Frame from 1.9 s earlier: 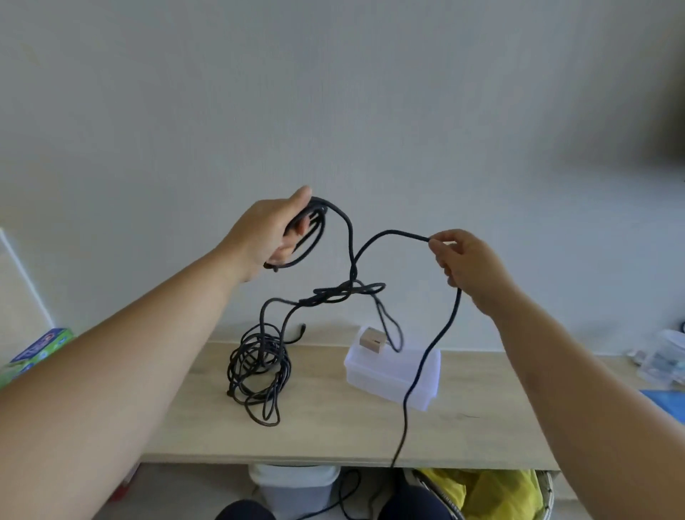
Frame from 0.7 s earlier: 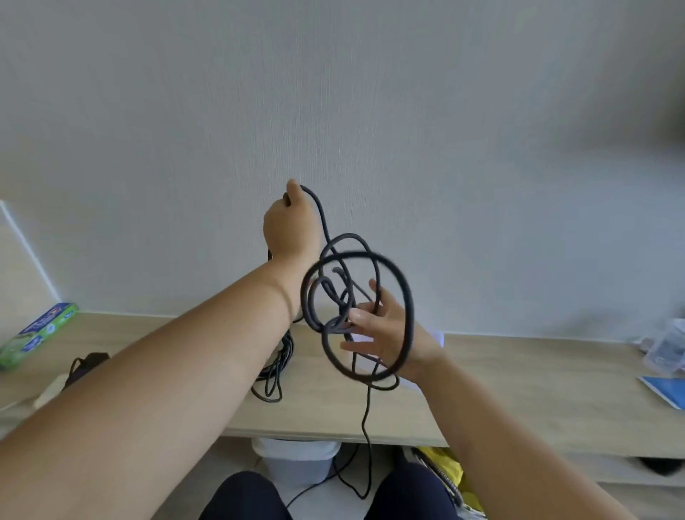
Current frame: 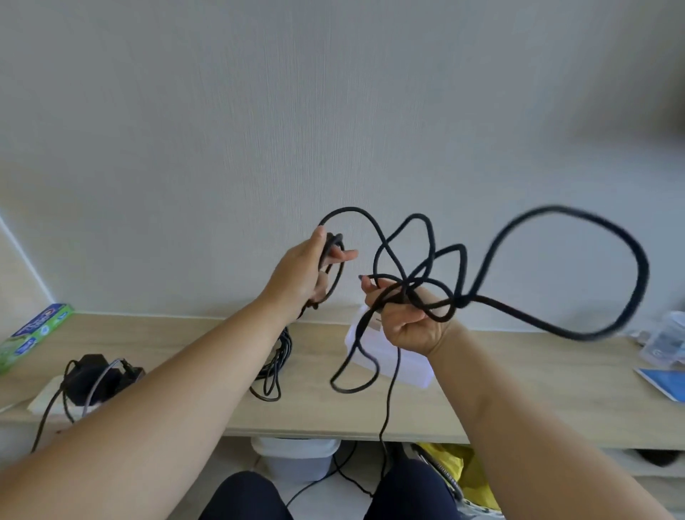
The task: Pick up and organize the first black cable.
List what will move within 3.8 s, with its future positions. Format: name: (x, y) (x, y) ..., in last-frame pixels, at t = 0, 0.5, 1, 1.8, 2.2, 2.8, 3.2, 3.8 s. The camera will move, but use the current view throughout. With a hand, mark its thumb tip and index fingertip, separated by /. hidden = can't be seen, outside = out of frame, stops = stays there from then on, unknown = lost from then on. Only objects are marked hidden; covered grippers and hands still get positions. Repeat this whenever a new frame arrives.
long black cable: (405, 281) (407, 302) (387, 245) (373, 265) (352, 261) (354, 275) (350, 306) (348, 330)
left hand: (321, 226)/(341, 262) (350, 245)/(358, 275) (321, 242)/(319, 250) (306, 229)/(311, 260) (291, 192)/(288, 223) (297, 201)/(290, 234) (340, 313)/(315, 328) (370, 310)/(340, 329)

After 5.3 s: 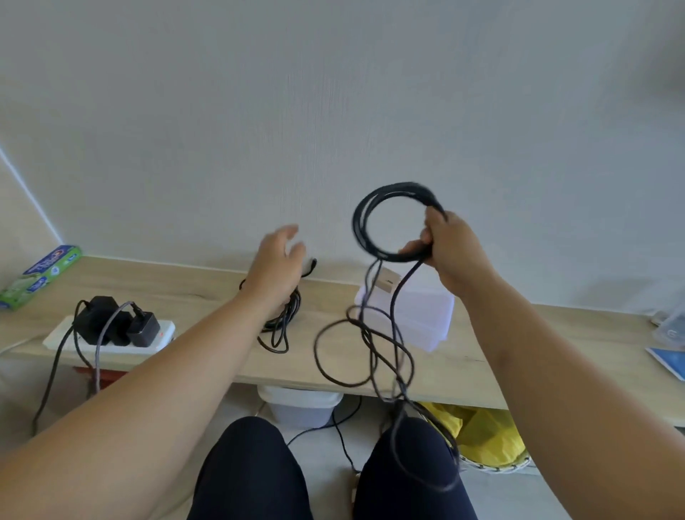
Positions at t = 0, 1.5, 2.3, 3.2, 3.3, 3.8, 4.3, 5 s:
long black cable: (387, 257) (360, 312) (337, 307) (340, 295) (338, 295) (337, 286) (320, 277) (305, 181)
left hand: (299, 243)/(303, 231) (340, 223)/(337, 256) (335, 235)/(330, 259) (357, 258)/(335, 276) (348, 258)/(331, 275) (334, 229)/(324, 273) (327, 234)/(312, 246) (282, 112)/(270, 129)
right hand: (427, 213)/(420, 224) (340, 333)/(353, 326) (392, 300)/(382, 298) (408, 319)/(403, 302) (409, 307)/(402, 288) (412, 257)/(416, 253) (418, 272)/(425, 264) (482, 124)/(453, 131)

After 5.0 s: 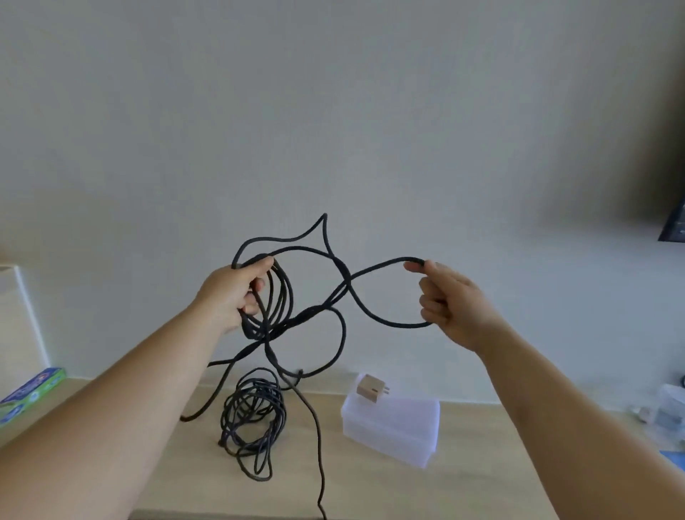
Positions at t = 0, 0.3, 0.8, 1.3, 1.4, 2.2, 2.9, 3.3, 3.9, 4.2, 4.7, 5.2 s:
long black cable: (289, 311) (278, 307) (292, 278) (363, 319) (357, 323) (288, 375) (325, 418) (337, 412) (342, 430) (336, 454) (334, 417) (346, 403)
left hand: (273, 260)/(263, 273) (274, 257)/(262, 275) (257, 218)/(246, 239) (334, 231)/(328, 262) (326, 233)/(319, 264) (266, 315)/(270, 349) (320, 398)/(298, 417) (341, 381)/(320, 410) (359, 404)/(327, 422) (343, 387)/(339, 391) (303, 369)/(308, 370) (319, 300)/(316, 289)
right hand: (417, 267)/(398, 271) (391, 282)/(396, 283) (442, 347)/(430, 331) (366, 375)/(364, 371) (365, 383)/(365, 384) (352, 400)/(342, 408) (363, 406)/(354, 398) (351, 395)/(339, 395) (346, 426)/(338, 416) (332, 413)/(332, 421) (351, 362)/(352, 380) (352, 327)/(355, 345)

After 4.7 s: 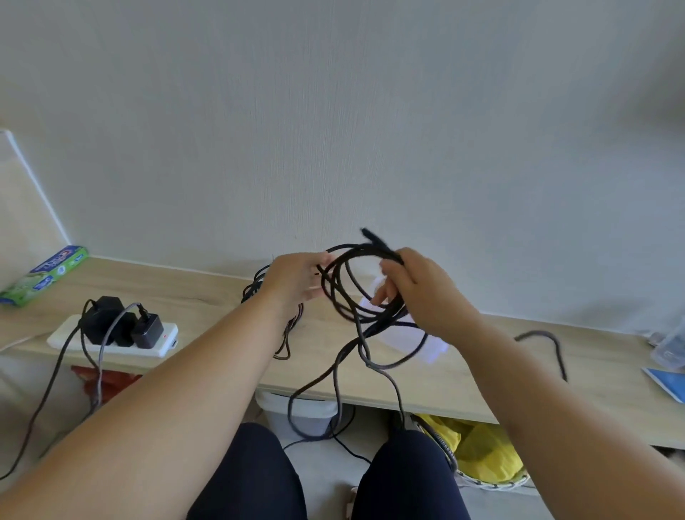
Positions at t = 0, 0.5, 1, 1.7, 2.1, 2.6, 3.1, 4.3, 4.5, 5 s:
long black cable: (362, 311) (378, 297) (395, 298) (349, 234) (361, 210) outside (382, 132) (350, 122) (402, 105) (403, 150)
left hand: (329, 262)/(334, 264) (362, 176)/(351, 170) (401, 194)/(397, 219) (295, 147)/(310, 181) (314, 122)/(326, 168) outside (327, 12)/(340, 56) (331, 19)/(317, 62) outside (381, 7)/(387, 44)
right hand: (386, 257)/(387, 275) (393, 217)/(396, 238) (400, 188)/(395, 197) (407, 286)/(400, 298) (471, 174)/(457, 187) (530, 75)/(534, 85) (470, 120)/(457, 134) (477, 118)/(461, 120) (490, 138)/(476, 141) (364, 227)/(383, 222)

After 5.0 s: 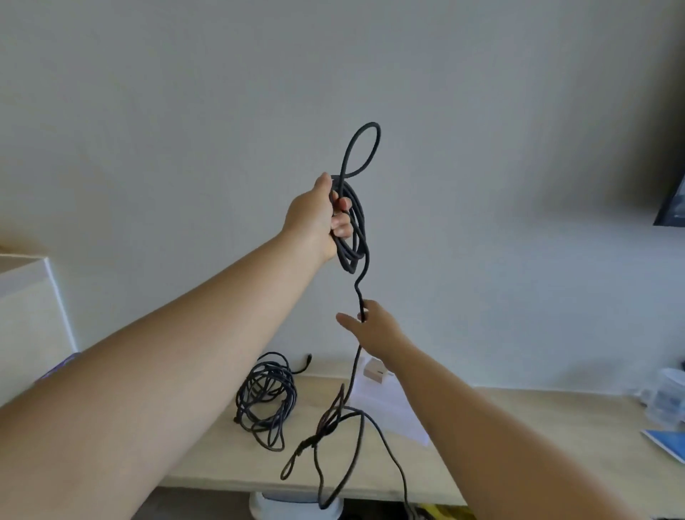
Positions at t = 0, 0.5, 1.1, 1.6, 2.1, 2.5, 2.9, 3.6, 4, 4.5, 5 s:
long black cable: (358, 255) (300, 256) (318, 298) (350, 313) (319, 266) (303, 326) (339, 317) (362, 305) (338, 279) (342, 301) (312, 372)
left hand: (328, 178)/(333, 199) (275, 213)/(277, 232) (305, 256)/(302, 284) (325, 261)/(319, 286) (257, 218)/(272, 238) (302, 245)/(306, 264) (352, 291)/(336, 317) (325, 234)/(323, 266) (296, 216)/(304, 245) (361, 289)/(345, 292) (344, 311)/(326, 307)
right hand: (337, 313)/(354, 307) (394, 261)/(399, 285) (429, 354)/(443, 355) (357, 328)/(361, 304) (389, 303)/(391, 294) (319, 331)/(306, 318) (332, 319)/(360, 291) (371, 291)/(358, 299) (358, 353)/(347, 352) (331, 361)/(324, 357) (346, 405)/(345, 404)

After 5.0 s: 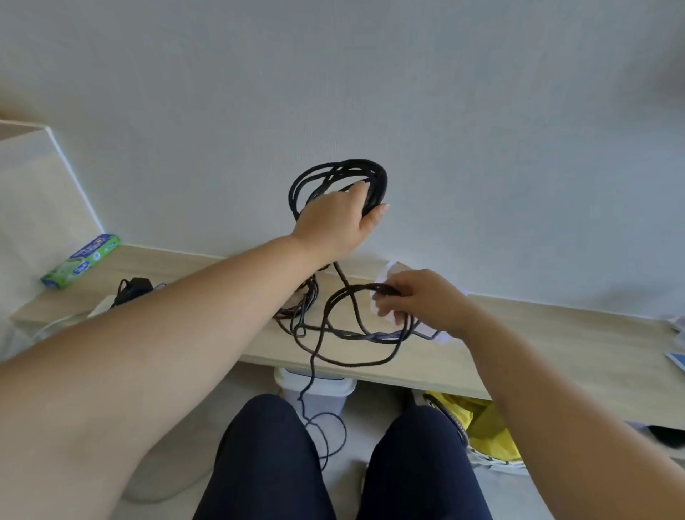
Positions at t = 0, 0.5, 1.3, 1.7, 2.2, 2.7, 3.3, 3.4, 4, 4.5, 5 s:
long black cable: (340, 266) (347, 290) (365, 296) (343, 305) (349, 302) (354, 274) (353, 274) (353, 274) (375, 259) (380, 255) (388, 246)
left hand: (383, 200)/(360, 195) (354, 218)/(335, 236) (369, 281)/(356, 288) (334, 259)/(319, 273) (363, 283)/(335, 286) (347, 246)/(339, 257) (345, 233)/(342, 250) (342, 235)/(339, 250) (367, 216)/(354, 236) (383, 216)/(367, 243) (384, 242)/(361, 244)
right hand: (375, 302)/(374, 301) (393, 283)/(395, 275) (388, 268)/(396, 278) (386, 289)/(385, 283) (423, 266)/(423, 267) (448, 277)/(448, 281) (344, 331)/(345, 319) (354, 318)/(352, 317) (419, 245)/(408, 242) (398, 272)/(402, 249) (403, 248)/(402, 272)

